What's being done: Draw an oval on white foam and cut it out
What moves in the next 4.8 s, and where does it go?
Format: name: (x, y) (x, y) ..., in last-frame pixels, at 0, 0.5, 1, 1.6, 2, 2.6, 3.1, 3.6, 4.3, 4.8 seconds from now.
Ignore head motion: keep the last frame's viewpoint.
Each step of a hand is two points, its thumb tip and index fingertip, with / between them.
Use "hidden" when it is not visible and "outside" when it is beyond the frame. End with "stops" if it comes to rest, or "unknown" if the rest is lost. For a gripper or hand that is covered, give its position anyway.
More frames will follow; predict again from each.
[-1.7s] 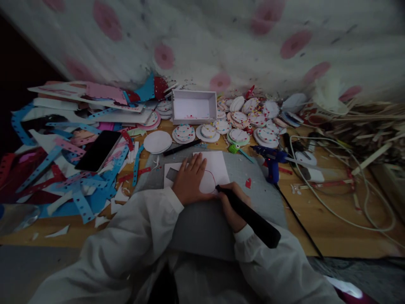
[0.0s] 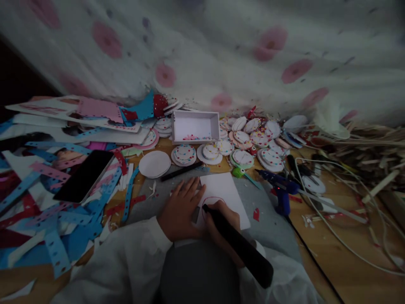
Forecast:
white foam sheet with red oval: (211, 197) (209, 199) (209, 202) (210, 206) (210, 208) (208, 209) stops
black utility knife: (239, 242) (238, 257) (241, 266) (251, 267) (252, 245) (250, 253) (247, 248) (246, 244) (256, 242) (285, 223)
left hand: (208, 234)/(206, 187) (207, 229)/(206, 187) (208, 231)/(206, 187) (211, 239)/(206, 187) (206, 251)/(210, 195) (200, 248)/(210, 194) (193, 239)/(208, 193) (189, 238)/(210, 194) (190, 240)/(211, 194) (215, 240)/(205, 190)
right hand: (209, 215)/(209, 214) (209, 222)/(208, 223) (211, 228)/(210, 231) (216, 236)/(214, 235) (217, 237)/(215, 234) (215, 239)/(211, 237) (213, 239)/(210, 238) (213, 238)/(207, 237) (223, 241)/(219, 241) (238, 206)/(239, 203)

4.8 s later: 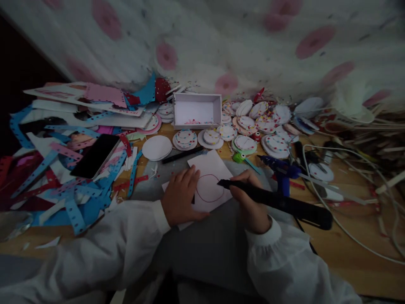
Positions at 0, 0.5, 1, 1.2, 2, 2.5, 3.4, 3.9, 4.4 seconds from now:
white foam sheet with red oval: (203, 188) (207, 181) (206, 180) (205, 180) (205, 181) (205, 182) (203, 202) (200, 202) (199, 202)
black utility knife: (275, 201) (241, 214) (239, 217) (238, 219) (238, 221) (240, 223) (256, 196) (237, 215) (230, 228)
left hand: (210, 217)/(203, 173) (214, 216)/(202, 172) (213, 213)/(200, 173) (212, 212)/(201, 173) (210, 211)/(200, 173) (211, 213)/(200, 173) (201, 218)/(200, 179) (202, 206)/(204, 172) (201, 202)/(204, 171)
right hand: (231, 186)/(232, 183) (210, 192)/(211, 191) (209, 193)/(209, 191) (208, 193)/(208, 192) (208, 194)/(208, 193) (208, 199)/(209, 199) (219, 184)/(220, 182) (204, 196)/(205, 195) (203, 201)/(202, 200)

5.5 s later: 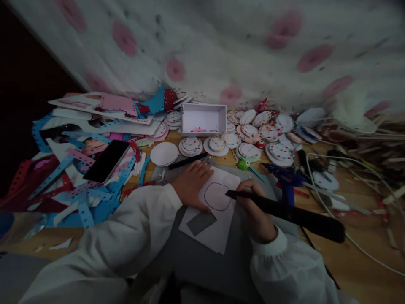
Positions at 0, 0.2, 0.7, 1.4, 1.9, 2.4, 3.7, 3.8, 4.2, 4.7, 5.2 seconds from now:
white foam sheet with red oval: (211, 208) (217, 205) (216, 211) (210, 208) (209, 210) (209, 211) (207, 220) (205, 208) (205, 198) (203, 200) (203, 201)
black utility knife: (285, 213) (308, 224) (259, 218) (243, 233) (241, 241) hidden (307, 221) (308, 220) (254, 212) (239, 224) (242, 223)
left hand: (212, 215)/(213, 173) (220, 216)/(211, 174) (211, 219)/(209, 177) (211, 214)/(210, 178) (210, 214)/(210, 178) (212, 218)/(210, 178) (205, 197)/(196, 186) (201, 187)/(193, 181) (199, 179)/(194, 175) stops
right hand: (238, 195)/(239, 194) (251, 193)/(252, 190) (222, 199)/(222, 195) (211, 206)/(211, 202) (211, 213)/(209, 209) unknown

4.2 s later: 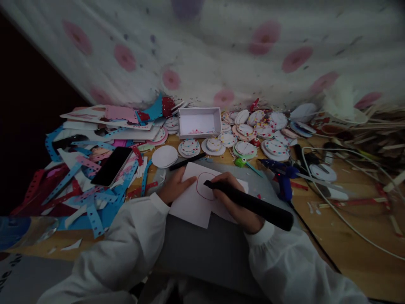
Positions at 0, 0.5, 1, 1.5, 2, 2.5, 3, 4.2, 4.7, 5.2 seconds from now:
white foam sheet with red oval: (205, 195) (205, 199) (205, 200) (204, 200) (205, 201) (206, 200) (208, 199) (204, 206) stops
black utility knife: (249, 203) (237, 216) (240, 215) (236, 207) (237, 208) (242, 211) (244, 205) (230, 195) (212, 195) (214, 193)
left hand: (197, 177)/(194, 174) (197, 178)/(195, 174) (198, 178)/(196, 174) (198, 178)/(195, 176) (198, 178)/(196, 176) (199, 180)/(196, 178) (199, 180)/(196, 179) (202, 194)/(199, 196) (188, 182)/(185, 184) (193, 180)/(190, 181)
right hand: (216, 190)/(214, 184) (209, 201)/(204, 194) (210, 203)/(204, 196) (207, 197)/(201, 193) (208, 199)/(202, 195) (211, 203)/(206, 202) (214, 202)/(209, 204) (214, 198)/(212, 190) (216, 201)/(206, 194) (214, 196)/(210, 199)

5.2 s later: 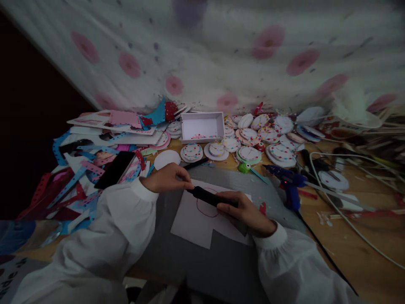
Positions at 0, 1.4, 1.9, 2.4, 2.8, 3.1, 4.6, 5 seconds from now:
white foam sheet with red oval: (206, 212) (211, 201) (210, 204) (210, 208) (209, 209) (210, 209) (210, 204) (210, 205)
black utility knife: (216, 201) (247, 178) (245, 179) (239, 219) (240, 229) (233, 233) (245, 226) (274, 229)
left hand: (195, 187)/(192, 188) (197, 184)/(196, 180) (194, 184)/(194, 182) (194, 182)/(195, 182) (194, 182)/(195, 184) (194, 182)/(195, 182) (195, 182)/(196, 182) (195, 189)/(196, 191)
right hand: (217, 205)/(212, 207) (244, 191)/(241, 173) (244, 179)/(236, 160) (211, 200)/(214, 192) (211, 209)/(210, 201) (211, 211)/(208, 202) (210, 207)/(211, 203) unknown

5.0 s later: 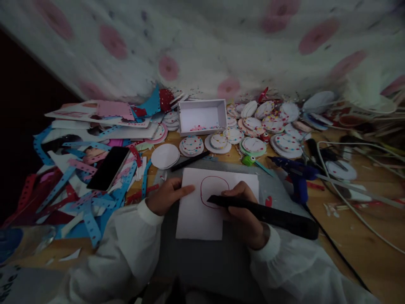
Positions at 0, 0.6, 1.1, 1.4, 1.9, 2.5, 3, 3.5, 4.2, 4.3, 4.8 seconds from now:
white foam sheet with red oval: (213, 201) (210, 206) (209, 214) (207, 217) (204, 215) (202, 215) (204, 215) stops
black utility knife: (289, 230) (404, 246) (285, 209) (268, 201) (267, 197) (261, 203) (262, 208) (259, 202) (260, 213) (261, 216) (266, 209)
left hand: (198, 187)/(199, 188) (182, 191)/(185, 181) (211, 196)/(207, 173) (214, 202)/(217, 172) (216, 222)/(213, 177) (213, 221)/(217, 178) unknown

